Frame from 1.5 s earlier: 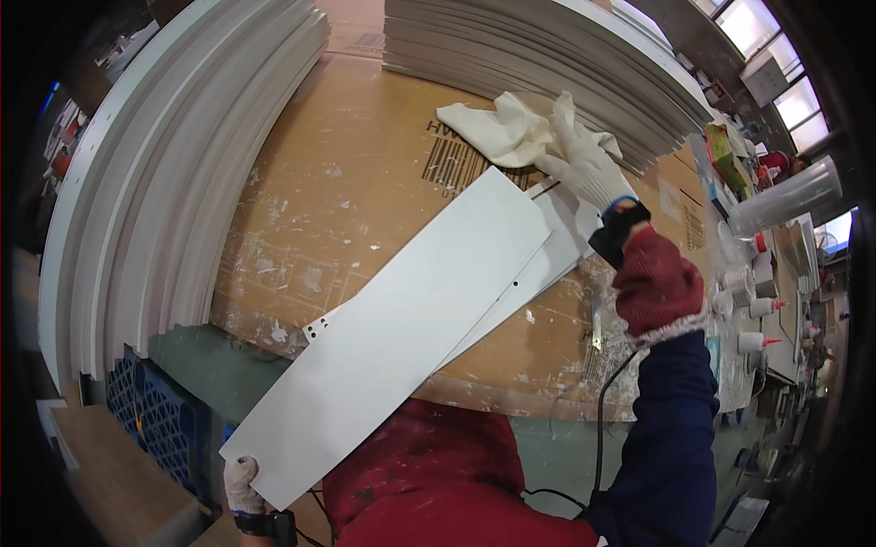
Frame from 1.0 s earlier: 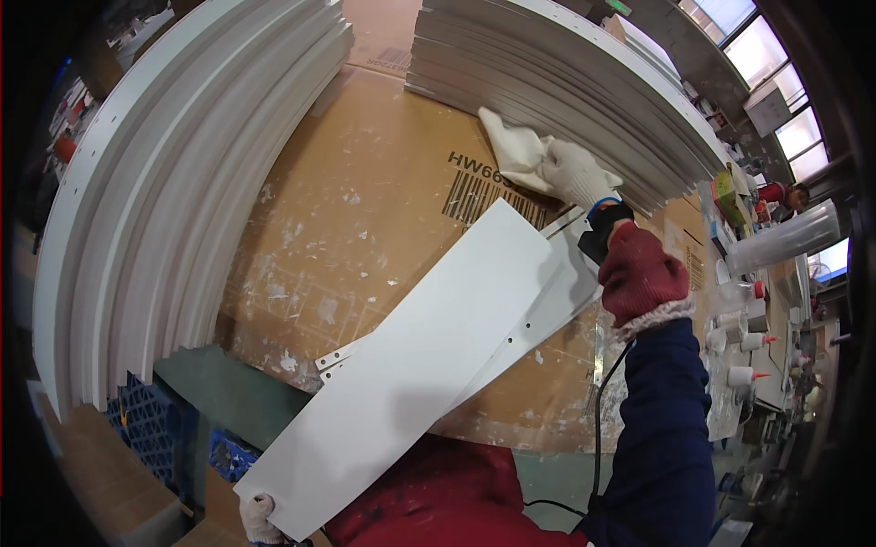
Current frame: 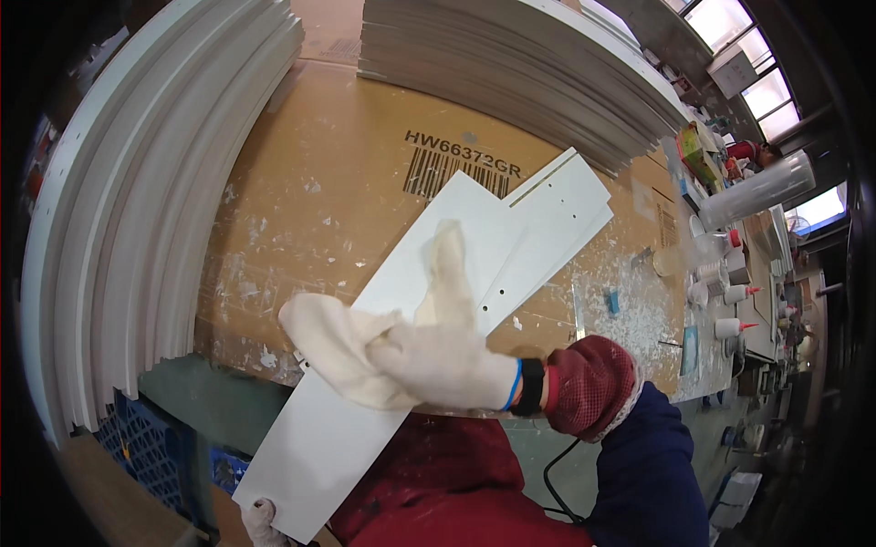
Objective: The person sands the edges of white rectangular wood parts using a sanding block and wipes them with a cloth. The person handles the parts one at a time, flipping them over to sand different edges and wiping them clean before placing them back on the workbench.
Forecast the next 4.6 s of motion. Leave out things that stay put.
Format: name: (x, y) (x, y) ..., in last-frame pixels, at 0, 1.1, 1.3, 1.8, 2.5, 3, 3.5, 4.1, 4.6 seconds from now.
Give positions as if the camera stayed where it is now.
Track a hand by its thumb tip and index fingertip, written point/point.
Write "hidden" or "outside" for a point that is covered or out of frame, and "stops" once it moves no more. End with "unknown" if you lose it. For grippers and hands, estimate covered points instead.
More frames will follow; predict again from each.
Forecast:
white rectangular wood panel: (381, 335) (378, 356) (378, 348) (373, 348) (366, 325) (365, 330) (380, 337) (390, 348) (380, 326)
cream wiping cloth: (363, 345) (347, 285) (433, 169) (436, 283) (616, 185) (609, 186) stops
small blue sanding block: (612, 301) (612, 301) (612, 301) (612, 301) (612, 301) (610, 294) (573, 225) (522, 128) (621, 265)
left hand: (258, 496)/(254, 473) (262, 494)/(261, 470) (260, 484)/(257, 469) (258, 494)/(259, 474) (257, 491)/(256, 473) (250, 489)/(254, 477) (261, 494)/(262, 468) (265, 502)/(263, 477) (266, 476)/(268, 465)
right hand: (395, 342)/(398, 334) (380, 251)/(383, 235) (424, 189)/(454, 177) (463, 293)/(463, 271) (631, 242)/(641, 229) (610, 302)/(618, 301) (581, 240)/(580, 211) (528, 136)/(530, 119) (628, 266)/(626, 256)

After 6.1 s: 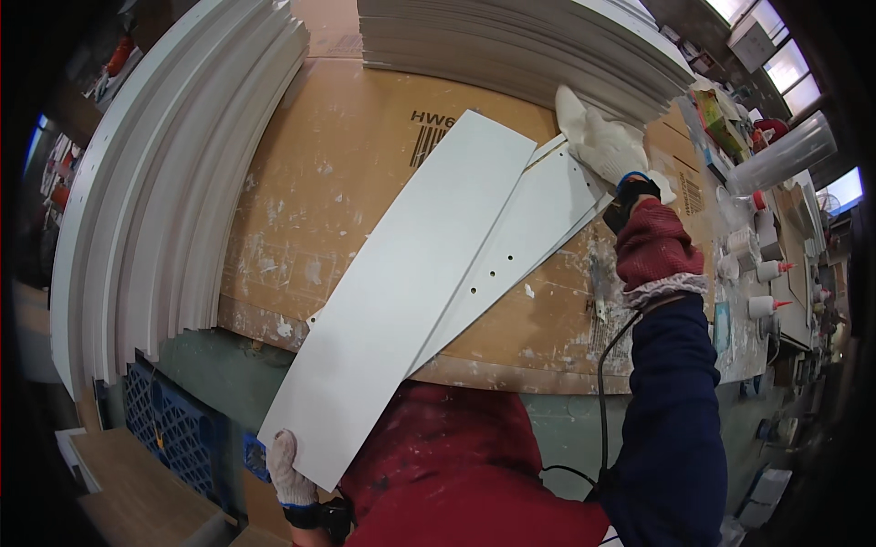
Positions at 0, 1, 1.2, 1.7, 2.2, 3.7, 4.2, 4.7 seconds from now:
white rectangular wood panel: (397, 290) (387, 287) (375, 300) (392, 301) (370, 349) (355, 349) (374, 329) (388, 291)
cream wiping cloth: (591, 137) (484, 348) (483, 281) (441, 379) (385, 314) (274, 410) (632, 310) (654, 312)
left hand: (282, 434)/(292, 419) (291, 433)/(298, 415) (299, 433)/(303, 416) (310, 428)/(315, 413) (305, 427)/(313, 398) (347, 452)/(338, 415) (324, 448)/(327, 411) (328, 441)/(335, 408)
right hand: (582, 145)/(596, 125) (465, 428)/(453, 428) (501, 246)/(489, 219) (364, 429)/(351, 422) (397, 282)/(386, 258) (310, 430)/(286, 412) (681, 205)/(677, 168) (621, 267)/(627, 253)

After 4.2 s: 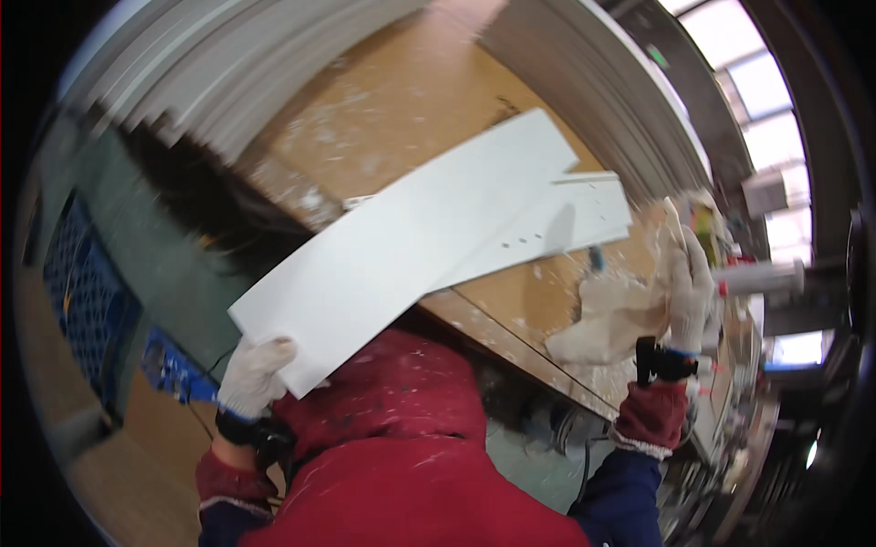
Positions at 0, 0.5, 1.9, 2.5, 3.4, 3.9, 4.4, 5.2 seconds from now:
white rectangular wood panel: (404, 243) (418, 222) (405, 253) (405, 252) (398, 251) (391, 255) (388, 258) (391, 251)
small thin metal blade: hidden hidden hidden (369, 322) (362, 347) (367, 349) hidden hidden
left hand: (293, 348)/(305, 312) (295, 344)/(308, 315) (307, 344)/(313, 317) (303, 352)/(315, 322) (292, 346)/(310, 322) (305, 338)/(314, 322) (306, 336)/(320, 316) (330, 353)/(338, 334)
right hand: (675, 254)/(680, 231) (603, 293)/(609, 286) (392, 388)/(365, 379) (425, 326)/(390, 316) (405, 336)/(368, 333) (403, 338)/(371, 335) (410, 348)/(376, 346) (280, 333)/(261, 315)

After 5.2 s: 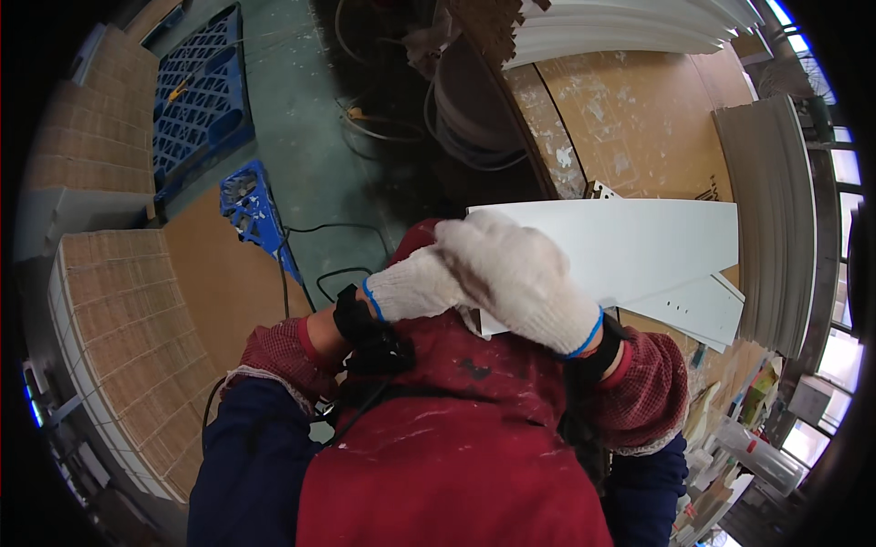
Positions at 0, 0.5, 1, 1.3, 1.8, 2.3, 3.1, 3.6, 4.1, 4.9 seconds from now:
white rectangular wood panel: (616, 250) (615, 246) (623, 247) (615, 250) (625, 254) (614, 252) (613, 240) (616, 229) (609, 246) (610, 250)
small blue sanding block: (698, 356) (698, 356) (698, 356) (698, 356) (698, 356) (698, 356) (698, 356) (693, 352) (651, 352) (629, 341)
small thin metal blade: hidden hidden hidden hidden (447, 225) (510, 278) (574, 336) hidden hidden hidden
left hand: (506, 299)/(510, 284) (487, 303)/(506, 274) (501, 305)/(510, 285) (480, 297)/(501, 257) (505, 295)/(513, 270) (505, 278)/(514, 270) (489, 272)/(494, 246) (490, 279)/(493, 258) (497, 284)/(503, 261) (485, 295)/(497, 266)
right hand: (470, 252)/(460, 223) (491, 243)/(481, 214) (542, 205)/(543, 193) (441, 251)/(436, 232) (497, 261)/(487, 233) (563, 328)/(562, 296) (586, 364)/(587, 337) (686, 358)/(695, 362) (650, 355)/(649, 332) (638, 349)/(614, 328)

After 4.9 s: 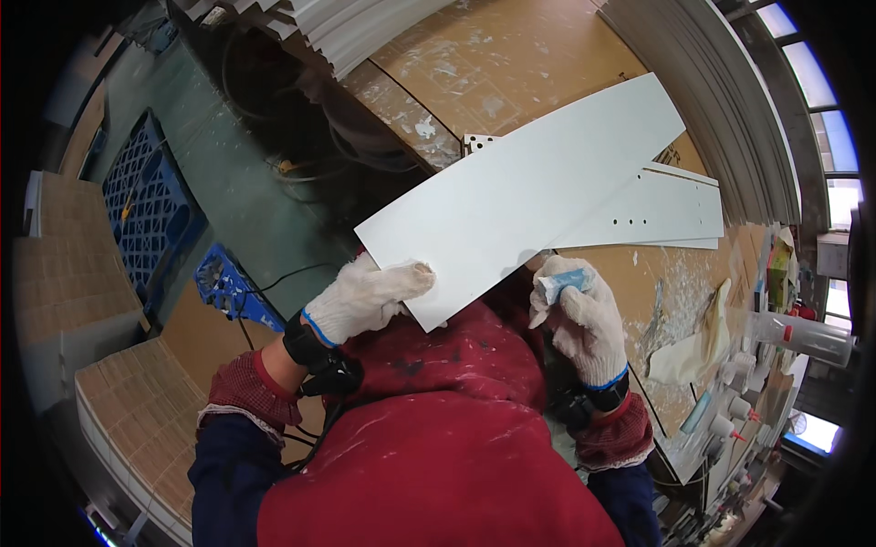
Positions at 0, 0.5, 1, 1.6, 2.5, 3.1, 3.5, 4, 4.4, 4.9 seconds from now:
white rectangular wood panel: (527, 194) (522, 195) (519, 198) (515, 197) (520, 196) (517, 199) (523, 195) (527, 178) (532, 168) (522, 189)
small blue sanding block: (563, 283) (523, 304) (494, 309) (500, 303) (517, 310) (460, 350) (628, 274) (639, 272) stops
left hand: (413, 290)/(420, 258) (426, 273)/(438, 258) (425, 279)/(433, 260) (426, 284)/(436, 261) (427, 281)/(435, 260) (421, 285)/(432, 256) (425, 280)/(435, 259) (405, 275)/(414, 255) (399, 271)/(411, 259) (414, 275)/(424, 247)
right hand: (576, 289)/(549, 275) (508, 320)/(514, 286) (481, 325)/(486, 288) (488, 324)/(491, 287) (501, 329)/(505, 292) (461, 355)/(446, 327) (614, 279)/(641, 248) (678, 291)/(697, 283) (695, 310)/(711, 308) (715, 323)/(720, 314)

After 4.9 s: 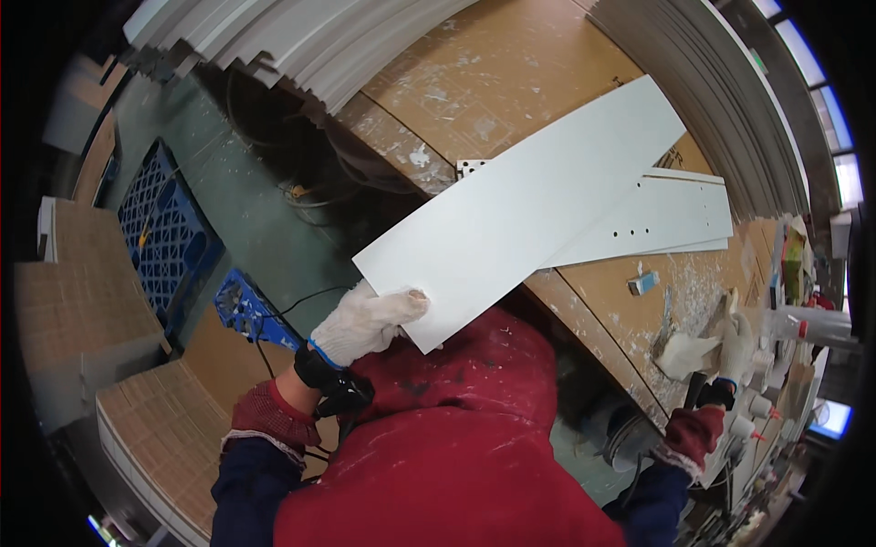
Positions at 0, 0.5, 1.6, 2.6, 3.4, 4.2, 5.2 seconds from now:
white rectangular wood panel: (520, 208) (526, 208) (523, 207) (535, 204) (491, 206) (481, 238) (511, 204)
cream wiping cloth: (698, 349) (488, 256) (506, 250) (512, 250) (726, 300) (644, 96) (745, 200)
left hand: (419, 300)/(429, 270) (426, 296)/(440, 273) (415, 311)/(430, 288) (424, 299)/(435, 272) (329, 325)/(332, 297) (299, 332)/(303, 318) (317, 309)/(315, 267)
right hand: (729, 323)/(734, 313) (532, 315)/(511, 290) (540, 316)/(506, 286) (504, 322)/(487, 290) (774, 304)/(776, 283) (628, 133)/(625, 130) (675, 235)/(675, 211)

